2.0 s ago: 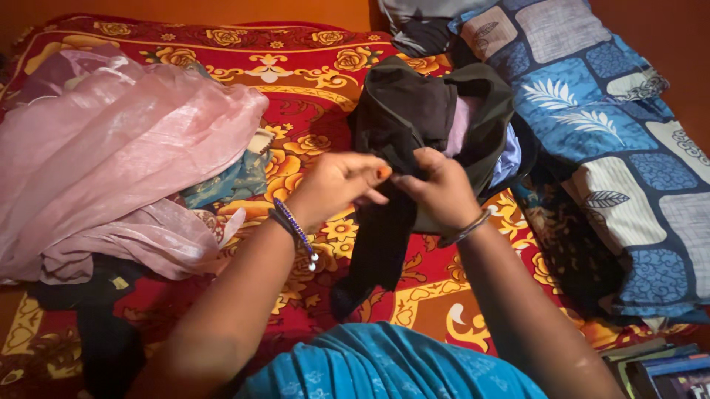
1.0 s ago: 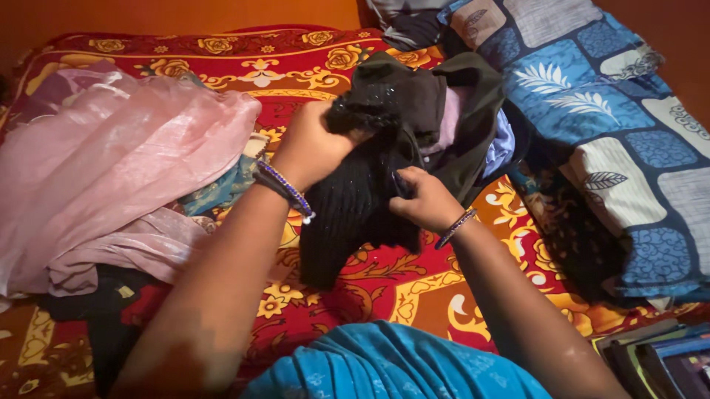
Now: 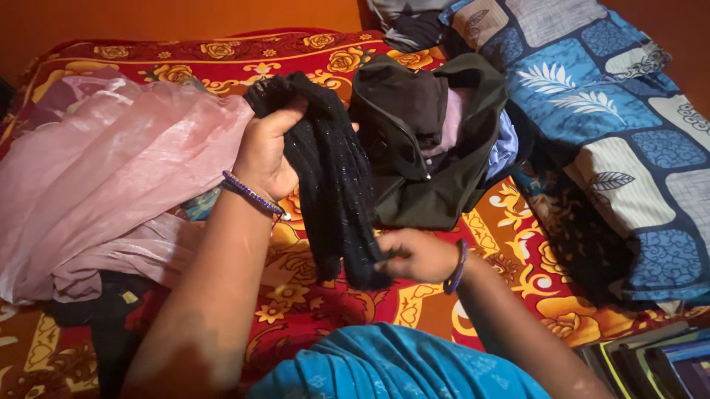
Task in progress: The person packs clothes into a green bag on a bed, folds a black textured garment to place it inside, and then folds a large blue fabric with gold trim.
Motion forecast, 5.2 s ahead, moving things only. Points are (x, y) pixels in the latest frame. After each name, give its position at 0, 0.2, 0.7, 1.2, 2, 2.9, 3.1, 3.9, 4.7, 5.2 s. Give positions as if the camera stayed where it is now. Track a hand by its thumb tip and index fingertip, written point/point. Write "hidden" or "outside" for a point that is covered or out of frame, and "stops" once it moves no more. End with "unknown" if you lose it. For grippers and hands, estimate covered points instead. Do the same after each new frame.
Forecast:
black sparkly ribbed garment: (331, 177) (329, 177) (324, 180) (331, 174) (330, 163) (349, 177) (349, 182) (344, 183) (330, 201) (318, 123)
left hand: (302, 100)/(326, 100) (297, 97)/(324, 98) (295, 108)/(315, 102) (301, 99)/(304, 88) (310, 92)/(312, 77) (310, 105)/(312, 98) (308, 104)/(308, 92) (297, 112)/(297, 98) (272, 150)/(272, 126) (245, 123)/(247, 94)
right hand: (379, 272)/(367, 269) (379, 218)/(361, 218) (373, 208)/(380, 197) (410, 178)/(406, 159) (378, 203)/(382, 193) (429, 229)/(415, 219) (418, 241)/(414, 226) (409, 216)/(403, 210) (420, 198)/(416, 188) (419, 135)/(411, 117)

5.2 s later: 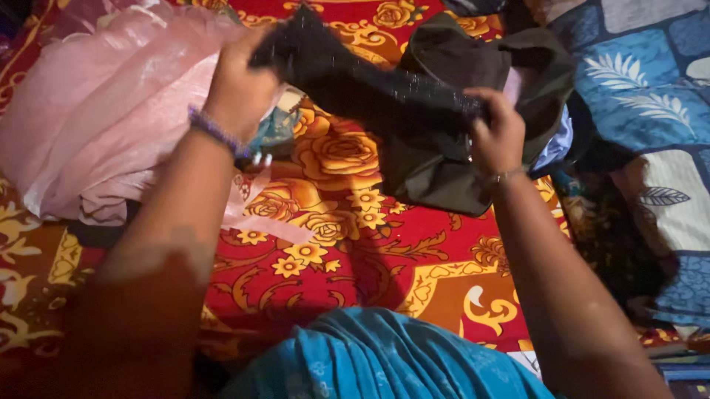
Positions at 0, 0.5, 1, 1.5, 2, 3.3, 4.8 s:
black sparkly ribbed garment: (366, 86) (353, 244) (357, 243) (359, 241) (355, 225) (358, 217) (357, 213)
left hand: (286, 73)/(293, 40) (316, 341)/(331, 329) (349, 317)/(347, 303) (367, 344)/(368, 307) (370, 350)/(374, 322) (345, 253)/(336, 245) (343, 271)/(349, 253)
right hand: (475, 119)/(472, 97) (409, 319)/(400, 291) (423, 272)/(432, 281) (416, 275)/(423, 271) (337, 304)/(340, 281) (374, 259)/(377, 257) (358, 293)/(356, 260)

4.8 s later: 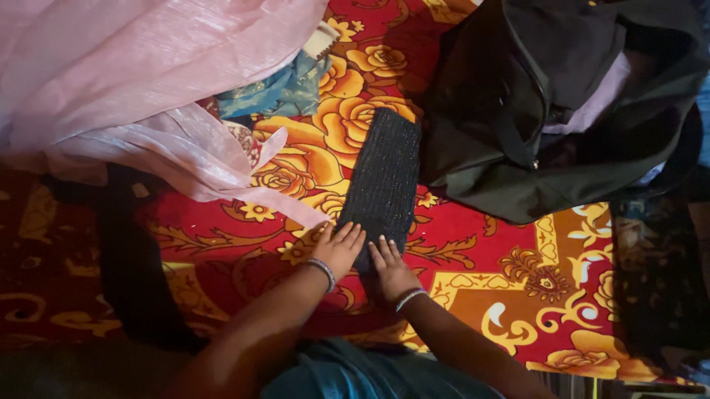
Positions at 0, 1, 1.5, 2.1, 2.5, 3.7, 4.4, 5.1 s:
black sparkly ribbed garment: (383, 186) (376, 202) (377, 205) (364, 234) (364, 231) (527, 322) outside outside
left hand: (353, 247)/(363, 229) (355, 219)/(349, 204) (327, 217)/(317, 213) (319, 235)/(325, 241) (351, 235)/(345, 228) (511, 285)/(527, 289) (668, 266)/(677, 250) (644, 172)/(635, 170)
right hand: (367, 276)/(371, 239) (370, 243)/(386, 211) (360, 255)/(363, 221) (380, 221)/(375, 219) (378, 207)/(378, 207) (560, 327)/(517, 304) outside outside

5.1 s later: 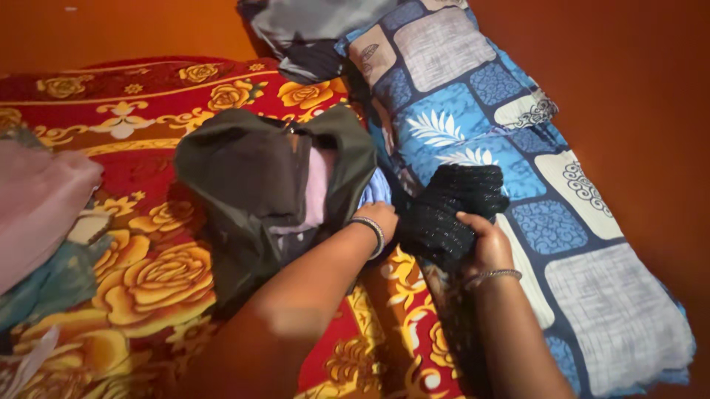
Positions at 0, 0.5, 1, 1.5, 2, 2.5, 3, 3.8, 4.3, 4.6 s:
black sparkly ribbed garment: (450, 213) (423, 201) (398, 198) (387, 198) (390, 198) (391, 184) (387, 189) (390, 199) (387, 195) (392, 203)
dark green bag: (277, 199) (277, 197) (280, 202) (279, 200) (276, 190) (277, 185) (268, 192) (266, 192) (272, 196) (275, 198)
left hand: (390, 221)/(390, 220) (380, 237)/(380, 224) (375, 239)/(375, 221) (361, 245)/(359, 226) (382, 223)/(366, 222) (411, 199)/(385, 196) (407, 210)/(385, 205) (392, 209)/(391, 215) (399, 216)/(376, 206) (398, 230)/(376, 209)
right hand: (461, 215)/(453, 204) (432, 213)/(440, 193) (413, 212)/(418, 200) (396, 210)/(408, 211) (383, 203)/(383, 214) (410, 215)/(405, 223) (409, 217)/(400, 223) (397, 216)/(390, 221) (407, 215)/(400, 228) (400, 221)/(395, 226)

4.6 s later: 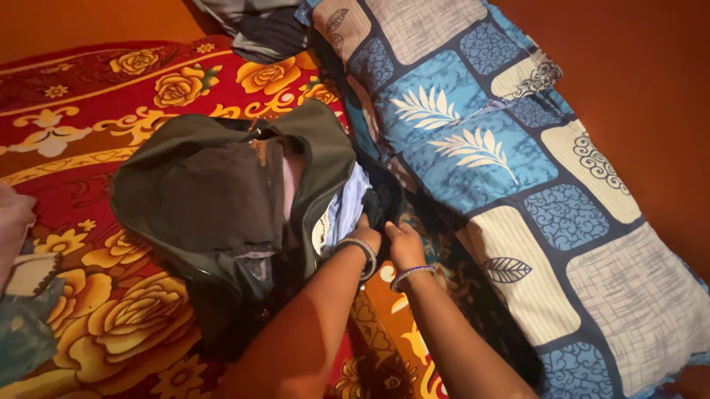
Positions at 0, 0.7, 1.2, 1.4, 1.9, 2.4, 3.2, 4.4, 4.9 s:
dark green bag: (244, 219) (255, 226) (252, 232) (250, 230) (262, 207) stops
left hand: (388, 231)/(360, 208) (392, 243)/(374, 235) (364, 251)/(343, 230) (360, 254)/(339, 228) (335, 322)/(326, 282) outside/(217, 365) outside outside outside
right hand: (388, 223)/(383, 228) (378, 237)/(402, 235) (350, 241)/(354, 211) (339, 255)/(336, 227) (325, 294)/(329, 249) outside/(251, 362) outside outside outside

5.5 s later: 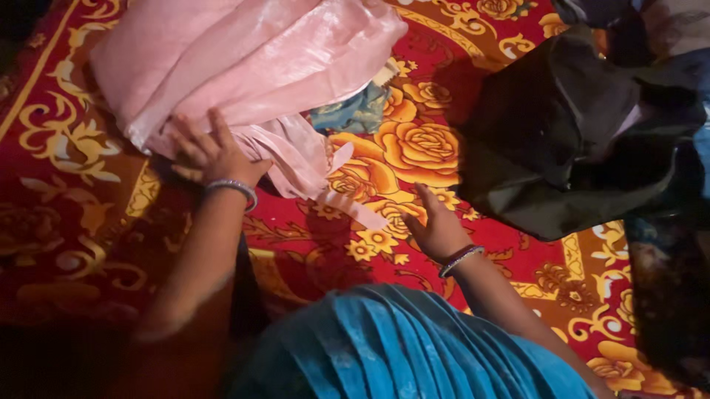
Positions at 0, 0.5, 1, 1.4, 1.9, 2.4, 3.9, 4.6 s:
light pink sheer garment: (244, 78) (228, 85) (193, 108) (204, 129) (225, 129) (201, 152) (187, 108) (187, 108)
blue fabric with gold trim: (355, 109) (355, 109) (355, 109) (355, 109) (355, 109) (355, 109) (393, 31) (426, 139)
left hand: (272, 161)/(205, 110) (240, 145)/(227, 128) (178, 184)/(143, 181) (300, 155)/(269, 123) (349, 149)/(362, 129) (287, 132)/(278, 119) (422, 80)/(415, 74) (372, 177)/(362, 164)
right hand: (405, 217)/(419, 185) (397, 203)/(410, 173) (390, 183)/(399, 154) (381, 180)/(389, 158) (397, 184)/(406, 168) (384, 155)/(400, 141) (396, 139)/(412, 122) (459, 195)/(445, 182)

